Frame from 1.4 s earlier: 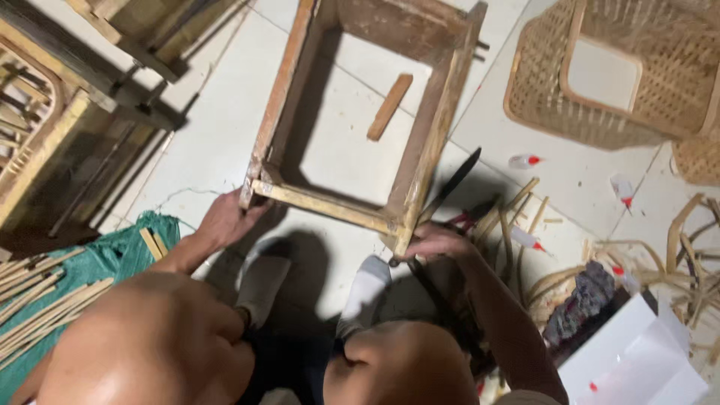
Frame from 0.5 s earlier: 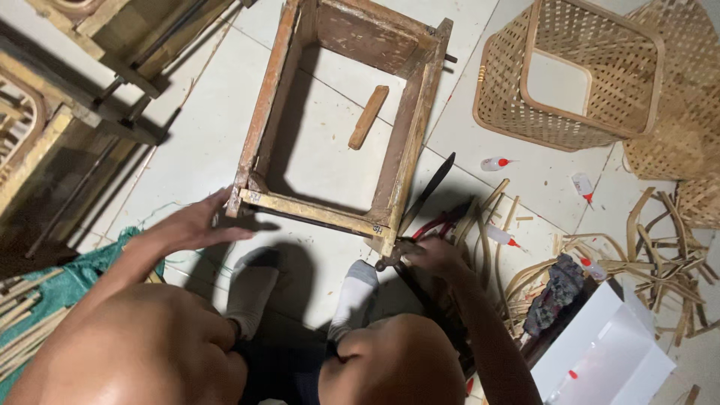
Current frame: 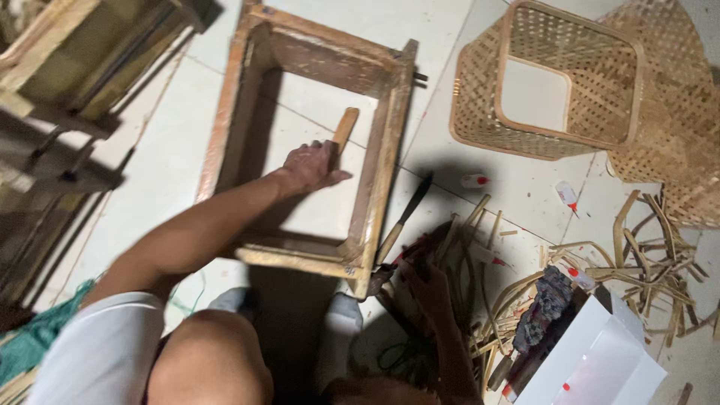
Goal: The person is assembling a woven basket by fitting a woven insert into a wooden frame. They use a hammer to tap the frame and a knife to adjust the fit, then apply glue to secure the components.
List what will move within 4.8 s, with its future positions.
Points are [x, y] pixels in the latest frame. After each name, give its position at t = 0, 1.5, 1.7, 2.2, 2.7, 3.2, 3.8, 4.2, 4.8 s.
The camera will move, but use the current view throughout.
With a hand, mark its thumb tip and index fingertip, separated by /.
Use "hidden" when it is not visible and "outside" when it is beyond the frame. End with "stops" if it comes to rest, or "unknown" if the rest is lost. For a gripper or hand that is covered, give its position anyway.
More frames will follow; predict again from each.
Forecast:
empty wooden mold frame: [312, 152] [312, 152] [302, 146] [292, 140] [280, 145] [296, 152] [305, 151] [291, 165] [271, 163]
small wooden corner block: [342, 135] [375, 91] [381, 85] [384, 72] [381, 76] stops
metal socket wrench: [388, 273] [424, 106] [420, 97] [426, 99] [401, 89] [396, 97] [407, 95] [400, 99] [394, 95]
left hand: [347, 175]/[329, 152] [373, 91]/[370, 88] [390, 101]/[379, 86] [349, 60]/[368, 37] [358, 80]/[337, 72] [372, 91]/[364, 72] [326, 51]/[313, 3] [261, 21]/[233, 33] [248, 14]/[235, 21]
right hand: [405, 266]/[406, 269] [409, 104]/[404, 104] [409, 99]/[409, 91] [423, 106]/[426, 96] [398, 102]/[395, 88] [403, 105]/[403, 97] [402, 99]/[409, 80] [397, 107]/[403, 95] [400, 100]/[403, 94]

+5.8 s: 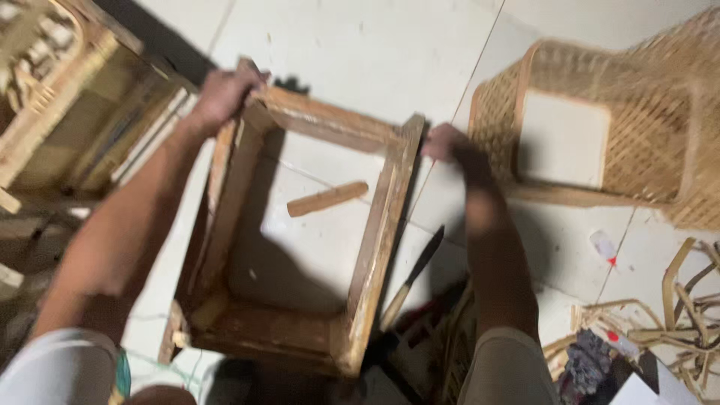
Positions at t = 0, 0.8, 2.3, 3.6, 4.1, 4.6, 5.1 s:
empty wooden mold frame: [302, 231] [308, 232] [318, 233] [286, 262] [318, 223] [313, 195] [327, 208]
small wooden corner block: [327, 199] [327, 199] [327, 199] hidden hidden [321, 252] outside
metal socket wrench: [429, 135] [441, 138] [474, 214] hidden hidden hidden [471, 320]
left hand: [261, 74]/[260, 81] [229, 28]/[265, 63] [201, 72]/[243, 88] [111, 224]/[174, 182] [197, 226]/[213, 202] [199, 232]/[203, 212] [244, 296]/[233, 275]
right hand: [428, 133]/[432, 136] [444, 147]/[447, 140] [463, 221]/[478, 215] [477, 307]/[467, 273] [370, 246]/[381, 227] [334, 251]/[336, 241] outside/[272, 394]

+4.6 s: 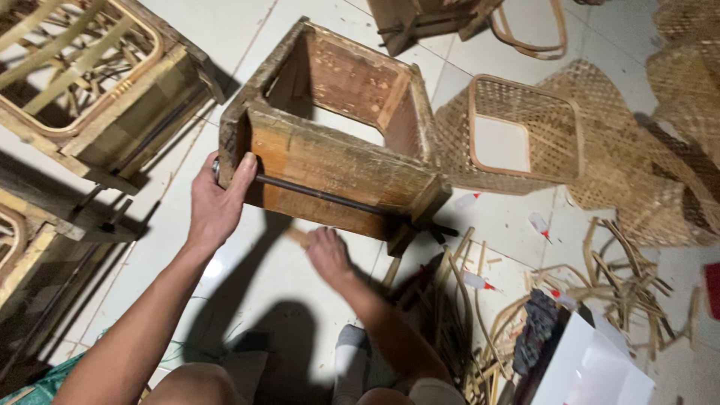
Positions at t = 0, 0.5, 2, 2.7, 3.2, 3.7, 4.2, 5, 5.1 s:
empty wooden mold frame: [332, 135] [323, 171] [290, 215] [295, 199] [295, 205] [297, 207] [305, 194] stops
small wooden corner block: [302, 237] [269, 349] hidden hidden hidden hidden hidden hidden hidden
left hand: [251, 162]/[245, 158] [246, 257]/[234, 243] [337, 348]/[335, 297] [334, 328]/[337, 298] [333, 337]/[339, 295] [291, 333]/[291, 278] [194, 301]/[165, 272] [206, 326]/[163, 310] [208, 324]/[164, 308]
right hand: [309, 241]/[311, 232] [283, 377]/[268, 345] [353, 335]/[353, 291] [348, 284]/[362, 263] [375, 275]/[372, 261] [379, 270]/[401, 249] [422, 272]/[448, 246] [370, 301]/[387, 275] [355, 308]/[372, 283]

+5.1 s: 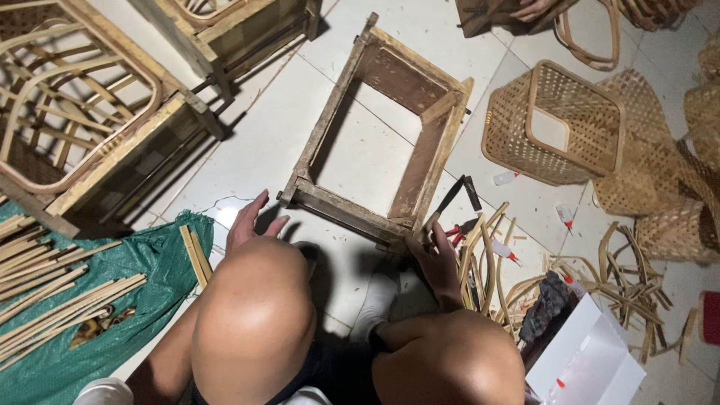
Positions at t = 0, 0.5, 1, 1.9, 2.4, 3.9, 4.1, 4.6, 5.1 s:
empty wooden mold frame: [377, 137] [391, 146] [392, 147] [379, 155] [382, 158] [354, 142] [358, 141] [353, 141] [351, 133]
yellowish wooden mold holding a braced basket: [79, 107] [79, 107] [48, 82] outside [237, 55] stops
left hand: [295, 216]/[265, 192] [190, 208]/[126, 195] [112, 195]/[38, 191] [176, 71]/[108, 49] [335, 232]/[333, 196] [391, 252]/[392, 226] [389, 249]/[391, 228] [394, 246]/[393, 225] [397, 243]/[399, 222]
right hand: [413, 239]/[429, 224] [412, 250]/[422, 231] [402, 247]/[412, 226] [395, 260]/[403, 237] [393, 256]/[401, 242] [410, 218]/[407, 211] [411, 220]/[405, 214] [420, 214]/[408, 214] [419, 212]/[408, 211]

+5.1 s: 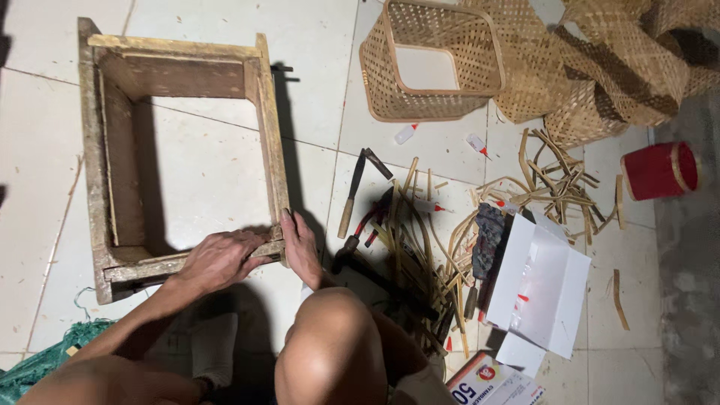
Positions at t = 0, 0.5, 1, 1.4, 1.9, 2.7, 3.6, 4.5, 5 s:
empty wooden mold frame: [186, 158] [181, 162] [182, 165] [205, 167] [212, 164] [200, 167] [202, 167] [210, 147] [173, 152]
small glue bottle with red cap: [405, 134] [405, 134] [425, 138] [444, 177] stops
small glue bottle with red cap: [426, 206] [426, 206] [426, 206] [426, 206] [422, 209] [449, 62] [400, 38] [450, 217] [450, 217]
left hand: [270, 260]/[268, 234] [255, 265]/[256, 248] [242, 283]/[246, 259] [244, 280]/[244, 260] [248, 273]/[239, 252] [266, 266]/[265, 240] [271, 265]/[266, 242] [216, 260]/[205, 242] [190, 282]/[179, 277]
right hand: [286, 214]/[284, 214] [397, 137]/[404, 139] [416, 138]/[425, 142] [429, 177]/[445, 176] [426, 205]/[430, 208] [446, 59]/[454, 60] [384, 12]/[416, 22] [455, 219]/[462, 214] [460, 150]/[462, 148]

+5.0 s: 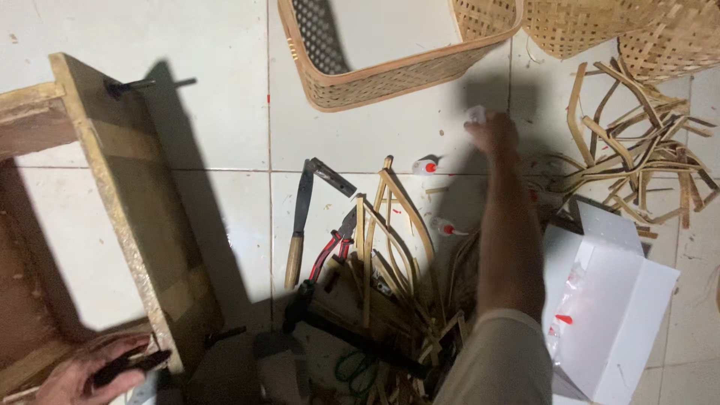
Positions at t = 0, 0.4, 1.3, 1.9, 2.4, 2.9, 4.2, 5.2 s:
empty wooden mold frame: [79, 231] [57, 304] [57, 304] [57, 304] [57, 304] [64, 281] outside outside
small glue bottle with red cap: [476, 116] [379, 190] hidden hidden [482, 285] [458, 282] [378, 332] hidden
brown wooden mold holding a braced basket: hidden hidden [319, 32] [319, 32] [319, 32] [319, 32] [319, 32] outside
left hand: [135, 371]/[137, 355] [121, 329]/[128, 307] unknown
right hand: [470, 120]/[476, 114] [433, 74]/[365, 86] unknown

